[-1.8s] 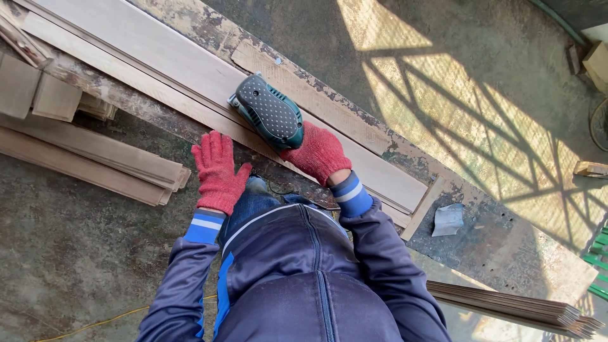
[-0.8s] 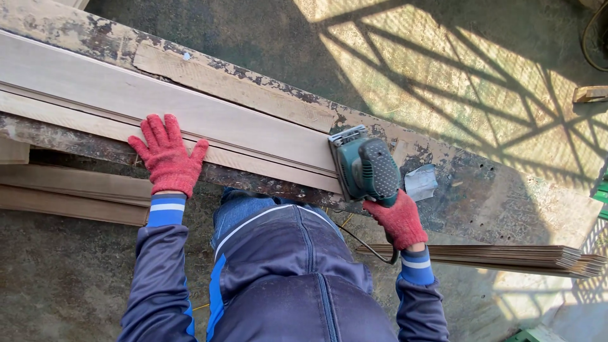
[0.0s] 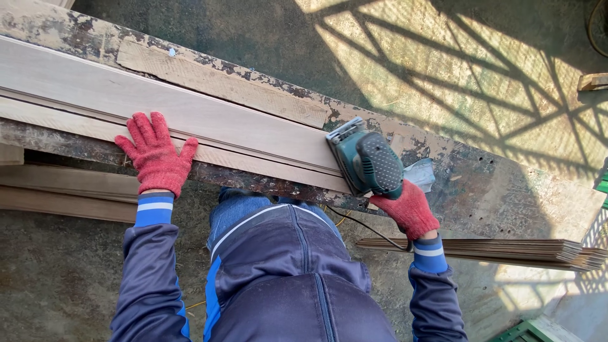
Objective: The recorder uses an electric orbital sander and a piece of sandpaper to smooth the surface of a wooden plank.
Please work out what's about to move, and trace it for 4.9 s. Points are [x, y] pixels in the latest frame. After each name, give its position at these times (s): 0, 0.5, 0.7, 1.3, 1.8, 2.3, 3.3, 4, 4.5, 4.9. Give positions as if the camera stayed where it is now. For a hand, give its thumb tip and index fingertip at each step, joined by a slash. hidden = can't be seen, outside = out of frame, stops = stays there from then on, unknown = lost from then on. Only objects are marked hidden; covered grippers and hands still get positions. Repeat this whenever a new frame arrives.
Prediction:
teal electric orbital sander: [367, 161] [325, 145] [362, 151] [440, 188] [497, 239] [496, 224] [483, 204] stops
blue-grey piece of sandpaper: [420, 175] [420, 175] [420, 175] [420, 175] [420, 175] [420, 175] [415, 179] [321, 139] [327, 143] [267, 119]
left hand: [196, 140]/[154, 116] [196, 141]/[154, 116] [196, 140]/[155, 115] [193, 141]/[151, 114] [197, 140]/[157, 112] [197, 139]/[157, 114] [195, 140]/[152, 123] [78, 55]/[34, 20] [93, 49]/[62, 12] [95, 49]/[67, 13]
right hand: [367, 196]/[384, 192] [335, 184]/[352, 171] [364, 188]/[381, 184] [443, 224]/[434, 216] [476, 275]/[484, 246] [502, 247]/[497, 242] [411, 185]/[438, 175] [306, 135]/[334, 126] [314, 138]/[339, 135] [252, 119]/[276, 102]

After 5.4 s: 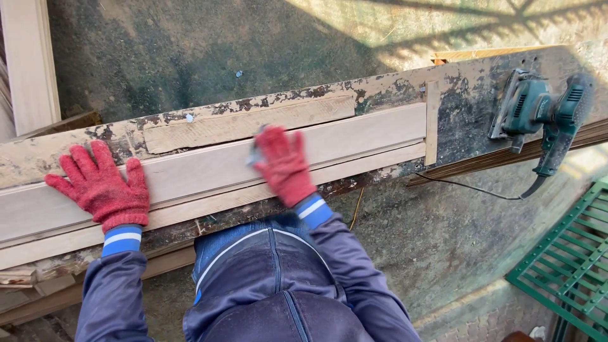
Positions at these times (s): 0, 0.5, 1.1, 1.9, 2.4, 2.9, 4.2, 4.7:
blue-grey piece of sandpaper: [263, 149] [203, 162] [327, 149] [316, 155] [351, 141] [275, 163] [353, 146] [340, 139]
right hand: [255, 163]/[263, 132] [202, 179]/[197, 146] [319, 161]/[329, 137] [315, 166]/[320, 143] [339, 150]/[350, 129] [274, 173]/[261, 159] [331, 164]/[350, 137] [319, 157]/[339, 130]

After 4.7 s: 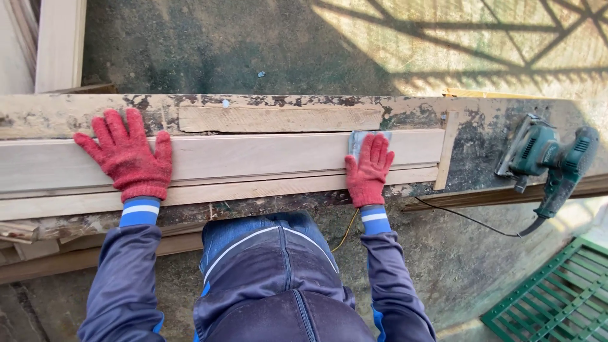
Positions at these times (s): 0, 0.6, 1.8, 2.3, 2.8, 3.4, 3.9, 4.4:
blue-grey piece of sandpaper: [366, 143] [320, 145] [173, 154] [175, 156] [393, 147] [426, 143] [429, 160] [398, 165]
left hand: [166, 133]/[131, 110] [160, 135]/[130, 112] [76, 134]/[36, 110] [78, 135]/[39, 109] [125, 137]/[84, 118] [291, 150]/[265, 125] [292, 151]/[263, 121] [293, 151]/[265, 120]
right hand: [342, 157]/[365, 135] [296, 162]/[317, 133] [168, 182]/[169, 144] [171, 183]/[176, 145] [373, 151]/[397, 138] [397, 148]/[422, 130] [406, 169]/[433, 152] [381, 179]/[404, 155]

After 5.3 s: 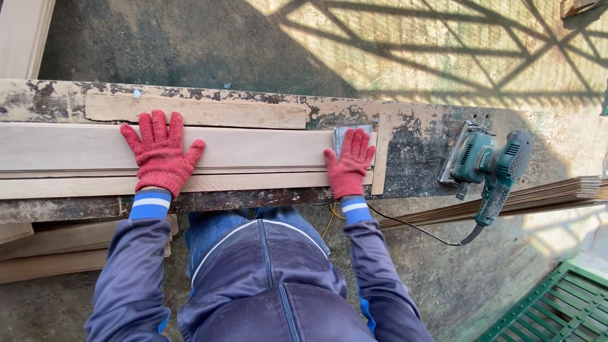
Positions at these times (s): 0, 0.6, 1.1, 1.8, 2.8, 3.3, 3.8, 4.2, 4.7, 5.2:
blue-grey piece of sandpaper: [351, 140] [355, 139] [333, 163] [364, 163] [265, 157] [262, 158] [275, 158] [335, 152] [329, 149] [359, 146]
right hand: [319, 152]/[344, 129] [321, 149]/[350, 128] [314, 178]/[339, 154] [335, 177]/[362, 157] [258, 186]/[269, 149] [252, 185]/[264, 147] [262, 185]/[275, 150] [310, 167]/[333, 143] [303, 167]/[324, 141] [330, 162]/[355, 140]

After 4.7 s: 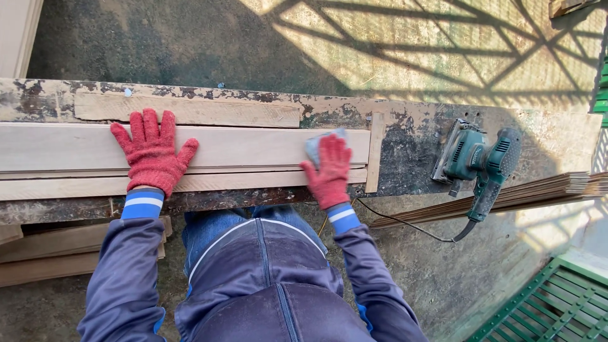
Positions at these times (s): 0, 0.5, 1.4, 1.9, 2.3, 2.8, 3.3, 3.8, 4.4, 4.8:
blue-grey piece of sandpaper: [324, 146] [354, 143] [224, 149] [267, 154] [192, 152] [40, 153] [122, 136] [161, 158] [131, 165] [85, 154]
left hand: [195, 143]/[168, 116] [195, 145]/[166, 113] [197, 145]/[169, 117] [191, 144]/[170, 119] [14, 123]/outside outside outside outside outside outside
right hand: [298, 164]/[319, 138] [325, 159]/[350, 137] [223, 186]/[221, 145] [252, 182]/[263, 145] [185, 176]/[193, 144] [33, 186]/[45, 141] [107, 160]/[129, 128] [139, 176]/[166, 149] [120, 188]/[140, 154] [69, 189]/[92, 145]

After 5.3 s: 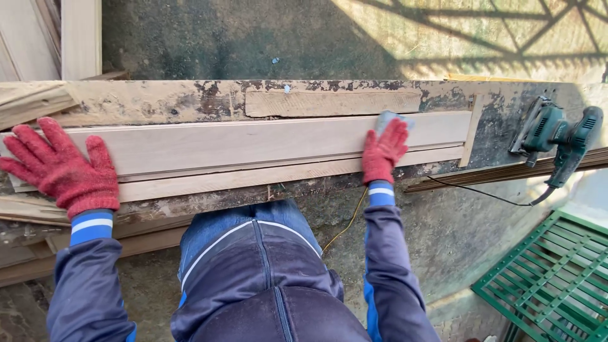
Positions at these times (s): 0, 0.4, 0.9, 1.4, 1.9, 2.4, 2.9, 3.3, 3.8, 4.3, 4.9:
blue-grey piece of sandpaper: [391, 126] [332, 131] [237, 153] [220, 158] [19, 182] outside outside [159, 153] [243, 155] [122, 175] outside
long pale grooved wooden plank: [257, 143] [257, 143] [257, 143] [257, 143] [257, 143] [257, 143] [257, 143] [257, 143] [243, 139] [262, 148] [258, 151]
left hand: [94, 136]/[45, 117] [96, 135]/[46, 116] [94, 133]/[41, 115] [36, 183]/[5, 174] [17, 189]/outside [23, 190]/[1, 195] [15, 188]/outside [21, 181]/outside outside/[22, 162] [28, 191]/outside [30, 210]/outside
right hand: [367, 134]/[389, 119] [319, 152]/[335, 126] [236, 186]/[233, 146] [226, 202]/[216, 160] [54, 227]/[21, 184] outside [21, 229]/outside [164, 193]/[155, 149] [244, 175]/[240, 151] [117, 215]/[113, 166] outside

